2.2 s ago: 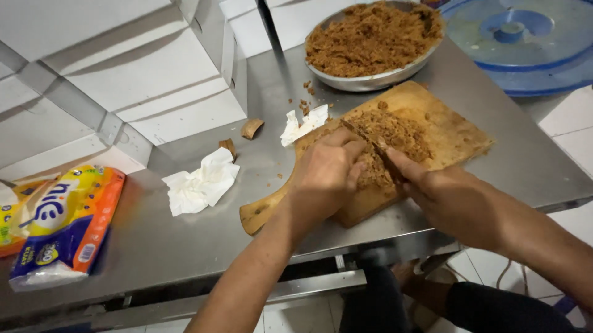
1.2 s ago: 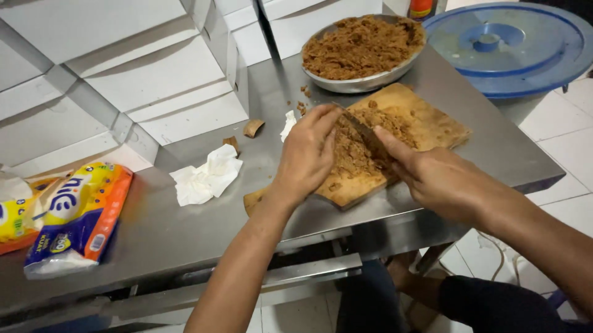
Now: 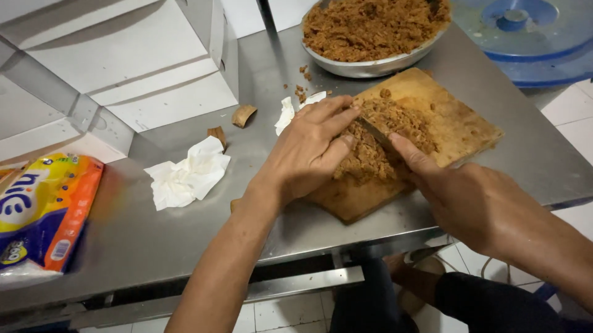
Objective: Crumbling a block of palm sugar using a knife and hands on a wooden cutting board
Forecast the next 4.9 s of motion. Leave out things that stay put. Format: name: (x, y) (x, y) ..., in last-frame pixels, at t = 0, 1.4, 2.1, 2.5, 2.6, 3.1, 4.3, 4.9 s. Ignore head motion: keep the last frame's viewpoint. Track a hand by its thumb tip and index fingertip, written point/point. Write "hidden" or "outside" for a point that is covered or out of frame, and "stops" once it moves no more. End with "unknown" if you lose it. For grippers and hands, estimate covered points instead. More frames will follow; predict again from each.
black-handled kitchen knife: (387, 144) (373, 159) (351, 158) (333, 178) (336, 179) (346, 167) (338, 179) (351, 166)
left hand: (347, 137)/(357, 108) (334, 139)/(344, 130) (304, 146)/(317, 138) (294, 176)/(304, 160) (293, 172)/(308, 159) (299, 154)/(305, 157) (296, 179)/(300, 151) (307, 157)/(313, 151)
right hand: (439, 192)/(396, 135) (406, 191)/(370, 141) (407, 209)/(355, 145) (391, 243)/(344, 169) (403, 231)/(344, 165) (390, 201)/(354, 158) (407, 236)/(347, 170) (390, 199)/(354, 152)

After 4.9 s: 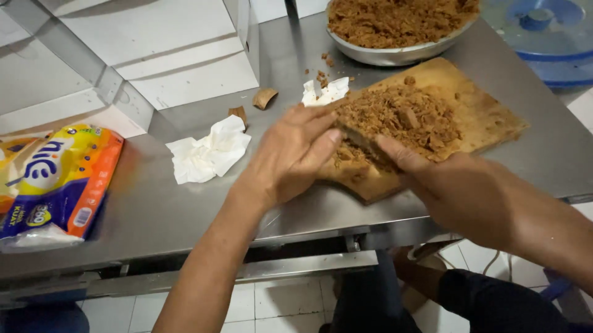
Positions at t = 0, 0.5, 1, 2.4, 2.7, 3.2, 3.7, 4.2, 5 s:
black-handled kitchen knife: (374, 149) (370, 148) (369, 147) (370, 144) (372, 143) (370, 144) (369, 145) (418, 127) (414, 134)
left hand: (335, 134)/(337, 132) (327, 134)/(334, 119) (338, 119)/(317, 152) (336, 133)/(342, 111) (334, 128)/(336, 112) (339, 132)/(331, 123) (341, 131)/(328, 129) (366, 105)/(374, 108) (398, 132)/(410, 115)
right hand: (412, 182)/(377, 135) (428, 191)/(379, 138) (408, 177)/(377, 133) (417, 177)/(376, 133) (421, 181)/(374, 134) (418, 182)/(376, 136) (421, 185)/(370, 138) (462, 173)/(422, 120) (455, 178)/(421, 119)

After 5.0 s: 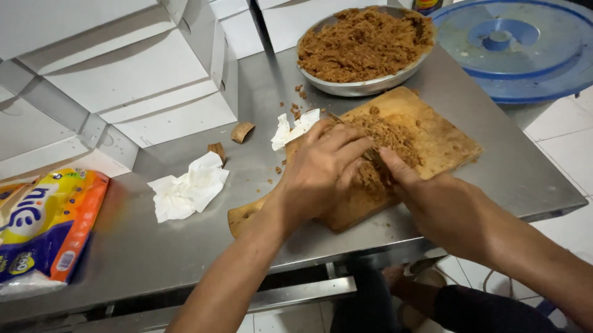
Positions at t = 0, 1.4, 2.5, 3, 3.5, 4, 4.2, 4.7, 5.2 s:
black-handled kitchen knife: (378, 161) (368, 156) (363, 155) (355, 164) (342, 176) (341, 170) (357, 166) (411, 131) (439, 117)
left hand: (360, 161)/(369, 146) (319, 141)/(330, 117) (319, 144)/(330, 124) (312, 152)/(319, 130) (306, 159)/(310, 164) (313, 157)/(315, 136) (315, 149)/(309, 125) (421, 230)/(425, 223) (405, 168)/(397, 145)
right hand: (418, 201)/(383, 146) (425, 214)/(378, 150) (409, 199)/(371, 149) (401, 205)/(362, 153) (381, 222)/(352, 164) (385, 224)/(348, 159) (388, 193)/(359, 149) (430, 148)/(405, 105) (454, 130)/(433, 89)

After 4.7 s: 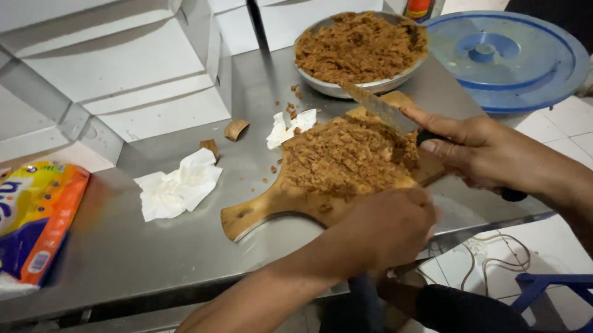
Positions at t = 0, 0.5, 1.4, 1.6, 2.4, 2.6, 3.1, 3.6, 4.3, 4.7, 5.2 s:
black-handled kitchen knife: (413, 131) (441, 119) (373, 160) (375, 156) (364, 172) (365, 173) (387, 186) (387, 186) (376, 176) (372, 170) (355, 170)
left hand: (418, 230)/(422, 224) (407, 168)/(400, 145) (316, 150)/(313, 159) (331, 145)/(338, 129) (331, 153)/(312, 172) (332, 129)/(312, 161) (221, 92)/(315, 104) (117, 183)/(239, 147) (191, 162)/(301, 141) (203, 152)/(290, 120) (230, 144)/(289, 141)
right hand: (430, 149)/(406, 106) (454, 132)/(433, 92) (402, 214)/(372, 152) (405, 193)/(376, 141) (400, 207)/(365, 159) (386, 203)/(367, 160) (429, 169)/(416, 120) (436, 193)/(422, 146) (401, 210)/(379, 163) (409, 210)/(395, 192) (391, 194)/(385, 176)

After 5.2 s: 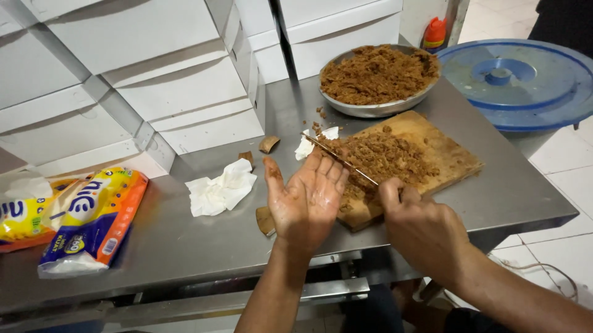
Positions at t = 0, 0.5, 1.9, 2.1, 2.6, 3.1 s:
black-handled kitchen knife: (372, 182) (390, 166) (407, 161) (400, 174) (403, 158) (389, 155)
left hand: (267, 157)/(315, 155) (278, 162)/(344, 144) (284, 149)/(357, 131) (274, 153)/(351, 128) (257, 146)/(333, 114) (218, 160)/(301, 122)
right hand: (405, 203)/(399, 187) (411, 201)/(411, 195) (411, 184)/(426, 188) (407, 199)/(423, 202) (418, 184)/(414, 146) (389, 184)/(401, 151)

